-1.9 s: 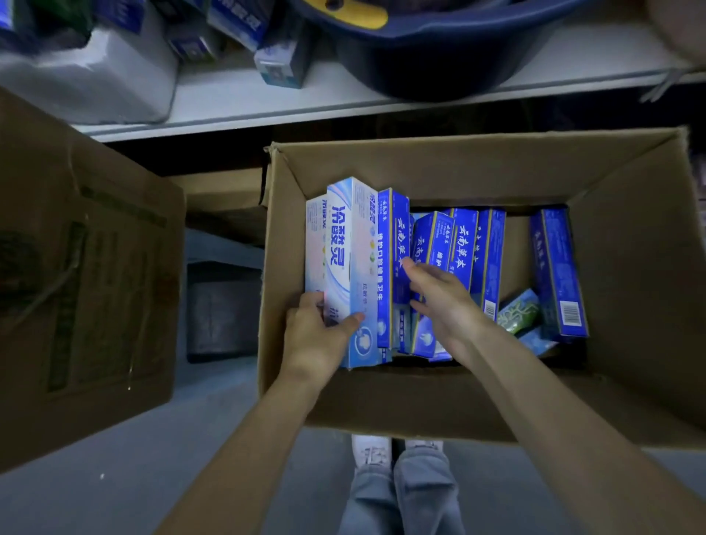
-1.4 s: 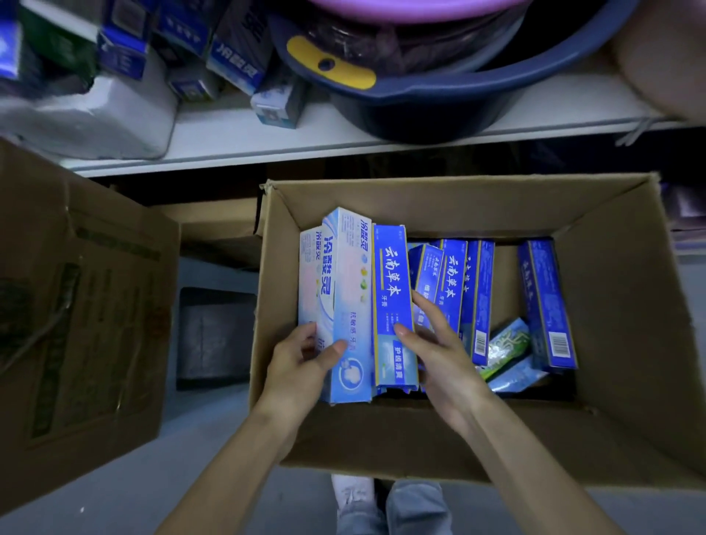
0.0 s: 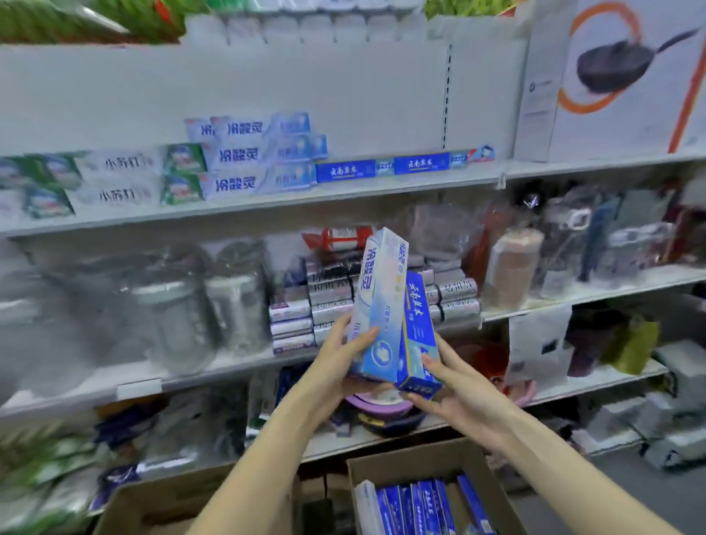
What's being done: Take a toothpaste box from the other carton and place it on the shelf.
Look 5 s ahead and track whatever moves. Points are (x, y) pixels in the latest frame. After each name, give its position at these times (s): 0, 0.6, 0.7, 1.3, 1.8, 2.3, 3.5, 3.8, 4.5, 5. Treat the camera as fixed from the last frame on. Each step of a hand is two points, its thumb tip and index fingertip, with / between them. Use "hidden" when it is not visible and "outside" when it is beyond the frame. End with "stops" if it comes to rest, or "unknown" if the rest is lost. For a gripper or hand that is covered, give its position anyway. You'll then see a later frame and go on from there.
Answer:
light blue Lengsuanling toothpaste box: (379, 303) (312, 142) (301, 135) (300, 131) (303, 134) (318, 131) (286, 130) (252, 121) (198, 78) (240, 122)
dark blue Yunnan herbal toothpaste box: (417, 334) (399, 141) (391, 142) (367, 169) (358, 170) stops
left hand: (383, 331)/(375, 318) (324, 175)/(318, 179) (313, 167)/(308, 171) (316, 152)/(305, 163) (319, 153)/(309, 162) (332, 153)/(327, 160) (305, 137)/(294, 147) (270, 130)/(256, 136) (150, 73)/(145, 80) (209, 116)/(192, 115)
right hand: (419, 362)/(411, 331) (411, 171)/(409, 135) (410, 165)/(402, 134) (393, 165)/(390, 155) (384, 165)/(384, 156) (385, 164)/(388, 158) (315, 151)/(298, 140) (274, 145)/(268, 135) (239, 65)/(235, 56) (278, 106)/(272, 98)

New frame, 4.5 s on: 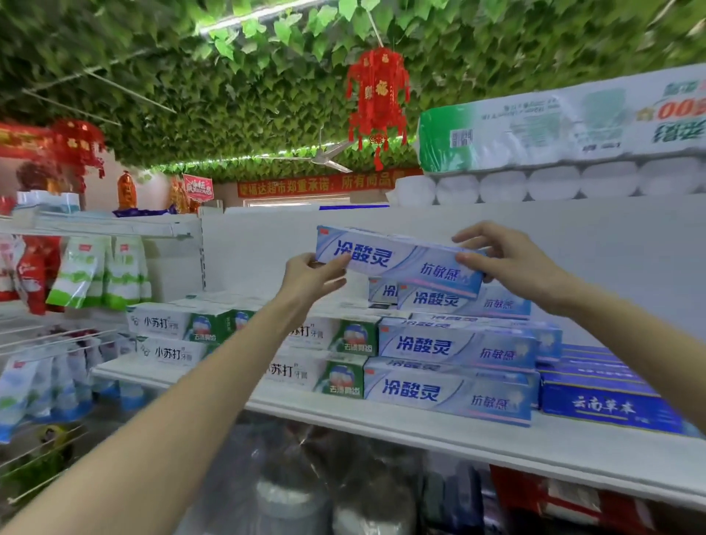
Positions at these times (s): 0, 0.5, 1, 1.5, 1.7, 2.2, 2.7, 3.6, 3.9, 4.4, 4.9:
light blue Lengsuanling toothpaste box: (399, 263) (439, 301) stops
left hand: (348, 256)/(342, 259) (399, 293)/(380, 282) (398, 288)/(380, 262) (547, 361)/(517, 321) outside/(674, 443) outside outside outside outside outside outside
right hand: (457, 253)/(454, 242) (492, 286)/(485, 276) (459, 301)/(466, 277) (625, 394)/(606, 341) outside outside outside outside outside outside outside

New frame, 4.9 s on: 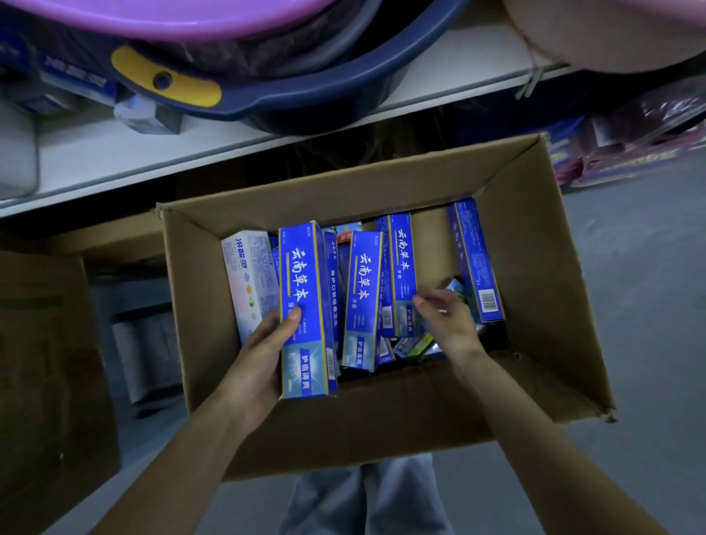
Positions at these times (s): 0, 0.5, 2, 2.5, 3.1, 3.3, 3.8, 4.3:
dark blue Yunnan herbal toothpaste box: (397, 274) (395, 274) (573, 355) hidden hidden hidden hidden hidden
left hand: (304, 312)/(312, 305) (323, 335)/(335, 328) outside/(516, 476) unknown
right hand: (413, 295)/(417, 294) (395, 298)/(407, 306) outside/(615, 493) unknown

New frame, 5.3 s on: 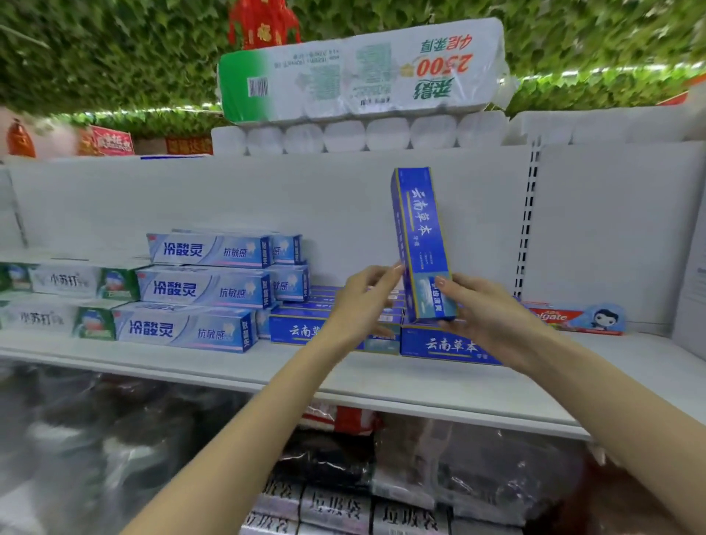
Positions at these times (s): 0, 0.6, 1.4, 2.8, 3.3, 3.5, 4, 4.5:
dark blue Yunnan herbal toothpaste box: (422, 245) (372, 264) (350, 279) hidden hidden hidden hidden hidden
left hand: (401, 263)/(403, 276) (335, 310)/(326, 303) (333, 302)/(330, 291) outside outside outside outside outside
right hand: (434, 279)/(421, 283) (399, 263)/(395, 250) (400, 281)/(404, 275) outside outside outside outside outside

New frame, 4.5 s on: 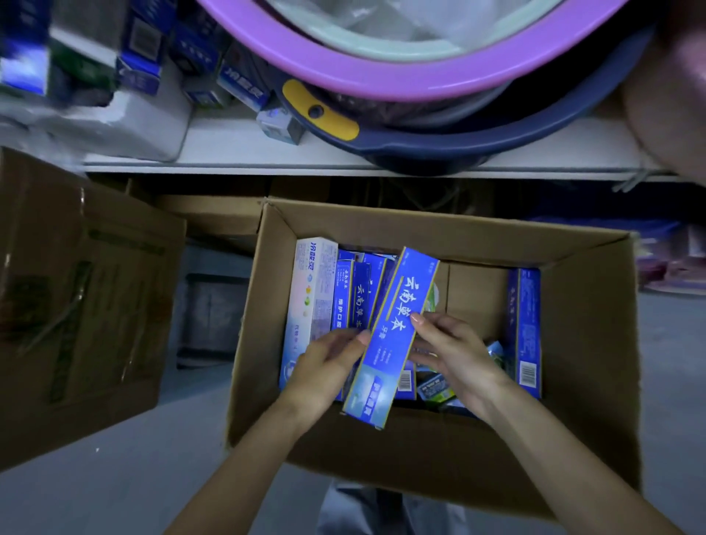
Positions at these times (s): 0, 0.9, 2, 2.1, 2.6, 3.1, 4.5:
dark blue Yunnan herbal toothpaste box: (392, 336) (287, 314) (266, 388) (280, 421) hidden hidden hidden
dark blue Yunnan herbal toothpaste box: (370, 292) (374, 312) (380, 377) (424, 398) hidden hidden hidden
left hand: (374, 332)/(370, 334) (287, 364)/(289, 345) (267, 480)/(271, 446) outside/(286, 489) unknown
right hand: (409, 321)/(404, 325) (351, 349)/(351, 365) (366, 504)/(377, 450) outside/(415, 517) unknown

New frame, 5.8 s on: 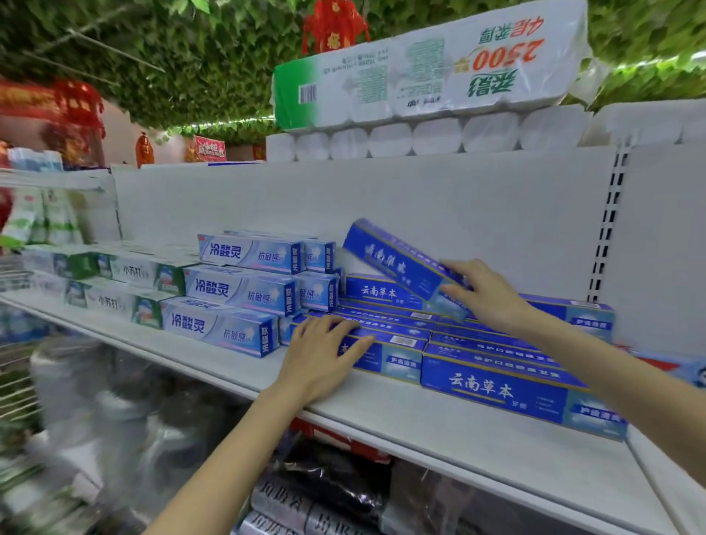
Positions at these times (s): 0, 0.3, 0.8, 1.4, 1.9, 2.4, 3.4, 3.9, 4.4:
dark blue Yunnan herbal toothpaste box: (408, 269) (393, 291) (388, 298) (388, 298) (388, 298) hidden hidden hidden hidden
left hand: (371, 337)/(362, 324) (369, 336)/(363, 321) (369, 335)/(361, 321) (349, 441)/(370, 385) outside outside outside outside outside
right hand: (441, 286)/(434, 273) (425, 293)/(422, 281) (419, 286)/(420, 271) (411, 444)/(430, 388) outside outside outside outside outside

